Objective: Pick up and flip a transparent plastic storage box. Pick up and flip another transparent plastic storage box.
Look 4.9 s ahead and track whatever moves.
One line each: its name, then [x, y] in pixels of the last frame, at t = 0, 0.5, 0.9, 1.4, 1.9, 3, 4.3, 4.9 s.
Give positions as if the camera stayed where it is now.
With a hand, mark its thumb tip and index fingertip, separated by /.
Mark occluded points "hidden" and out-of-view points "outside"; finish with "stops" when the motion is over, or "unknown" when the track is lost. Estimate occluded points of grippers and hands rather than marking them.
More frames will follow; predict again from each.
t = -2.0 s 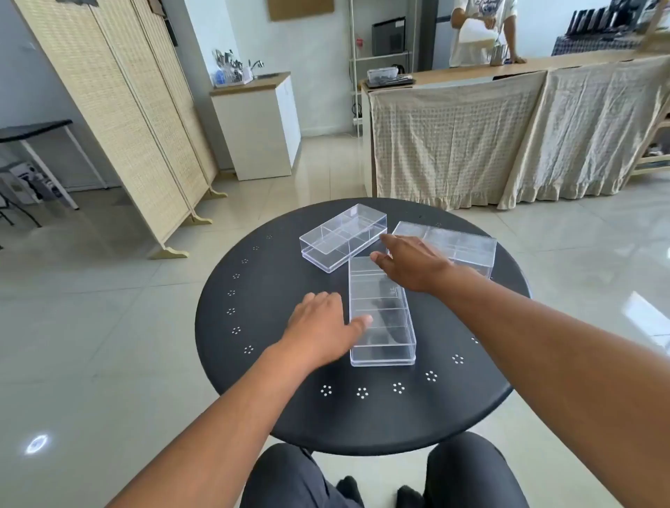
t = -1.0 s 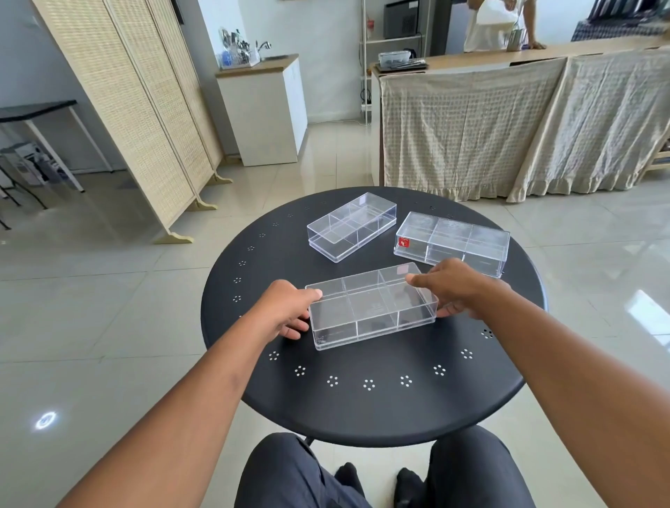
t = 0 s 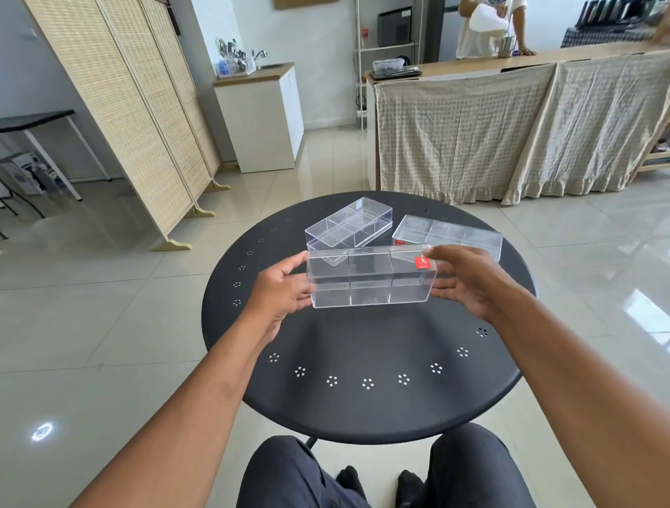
clear plastic storage box: [371, 277] [372, 285] [371, 299] [372, 305] stops
clear plastic storage box: [350, 225] [350, 225] [350, 225] [350, 225] [350, 225] [322, 229] [337, 228] [348, 226]
left hand: [313, 287]/[315, 253] [313, 280]/[309, 283] [308, 311]/[312, 291] [308, 310]/[304, 287] [309, 238]/[307, 246] [284, 235]/[283, 239] [301, 241]/[298, 232] [381, 214]/[383, 214]
right hand: [421, 254]/[422, 253] [428, 263]/[430, 265] [430, 295]/[431, 280] [431, 294]/[432, 280] [389, 201]/[392, 202] [356, 221]/[361, 217] [384, 221]/[382, 221] [487, 207]/[495, 216]

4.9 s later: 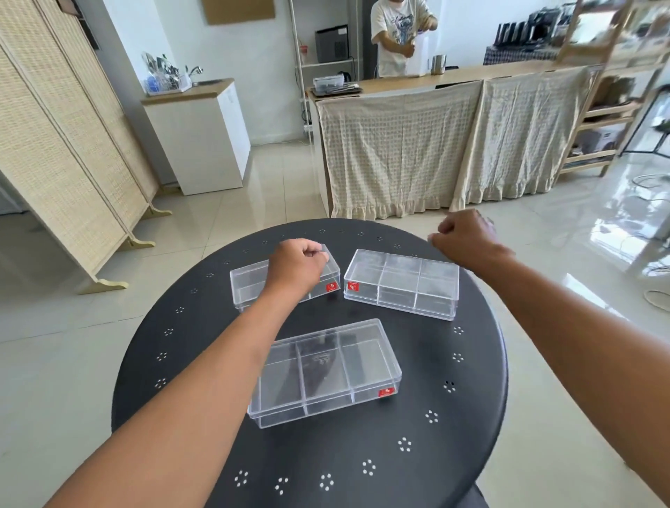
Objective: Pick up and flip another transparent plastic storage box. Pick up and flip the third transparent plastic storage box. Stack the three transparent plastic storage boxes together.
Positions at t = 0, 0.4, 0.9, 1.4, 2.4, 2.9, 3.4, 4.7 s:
clear plastic storage box: [274, 281] [274, 281] [274, 281] [274, 281] [274, 281] [274, 281] [277, 281] [232, 263]
clear plastic storage box: [402, 284] [408, 284] [427, 288] [425, 255] [411, 288] stops
left hand: [326, 259]/[329, 258] [346, 280]/[355, 284] [376, 288]/[374, 292] [374, 267]/[377, 254] [363, 295]/[354, 283] [287, 275]/[293, 274] [231, 291]/[230, 301] [178, 268]/[177, 274]
right hand: [439, 242]/[447, 250] [451, 275]/[472, 295] [470, 282]/[483, 292] [475, 273]/[478, 248] [463, 289]/[467, 275] [411, 251]/[413, 243] [320, 254]/[328, 258] [280, 252]/[280, 249]

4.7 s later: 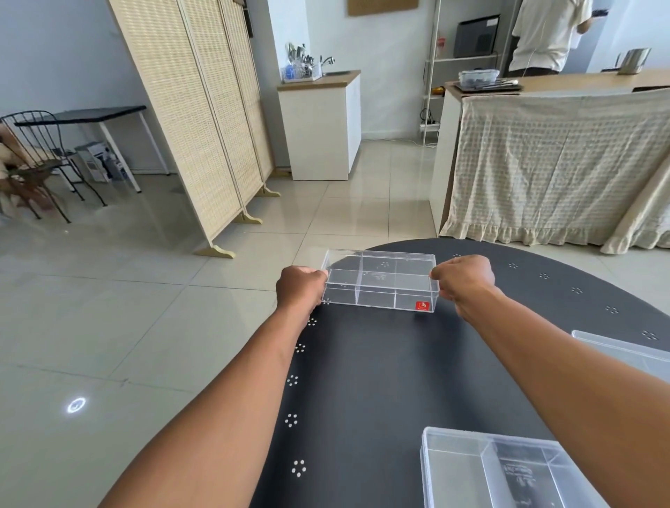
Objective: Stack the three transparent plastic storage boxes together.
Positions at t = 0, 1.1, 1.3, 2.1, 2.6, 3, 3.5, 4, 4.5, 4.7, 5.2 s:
clear plastic storage box: [513, 477] [513, 477] [522, 478] [378, 323] [370, 325] [372, 324] stops
clear plastic storage box: [633, 356] [633, 356] [633, 356] [633, 356] [633, 356] [633, 356] [633, 356] [633, 356] [633, 356] outside [631, 476]
left hand: [321, 273]/[321, 281] [436, 489]/[426, 500] outside [310, 312]/[306, 330] [310, 315]/[311, 334] [314, 310]/[314, 325] [314, 308]/[315, 327] [314, 310]/[322, 308] [592, 385]/[571, 412] [604, 399]/[587, 419] [577, 411]/[565, 415]
right hand: [439, 280]/[437, 275] outside outside [461, 315]/[467, 348] [433, 308]/[439, 338] [435, 311]/[440, 336] [435, 308]/[442, 334] [524, 305]/[524, 333] outside outside outside

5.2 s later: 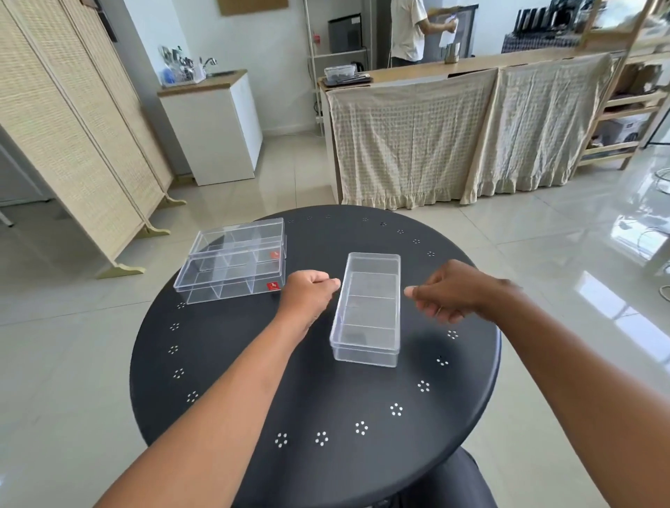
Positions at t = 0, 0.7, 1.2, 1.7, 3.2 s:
clear plastic storage box: [367, 308] [340, 330] [221, 314] [227, 310] [235, 308]
left hand: [339, 282]/[334, 287] [279, 336]/[272, 354] [151, 309]/[157, 315] [174, 302]/[174, 306] [180, 296]/[175, 289]
right hand: [408, 295]/[425, 312] [386, 306]/[391, 310] [284, 295]/[286, 309] [279, 292]/[285, 303] [282, 274]/[271, 286]

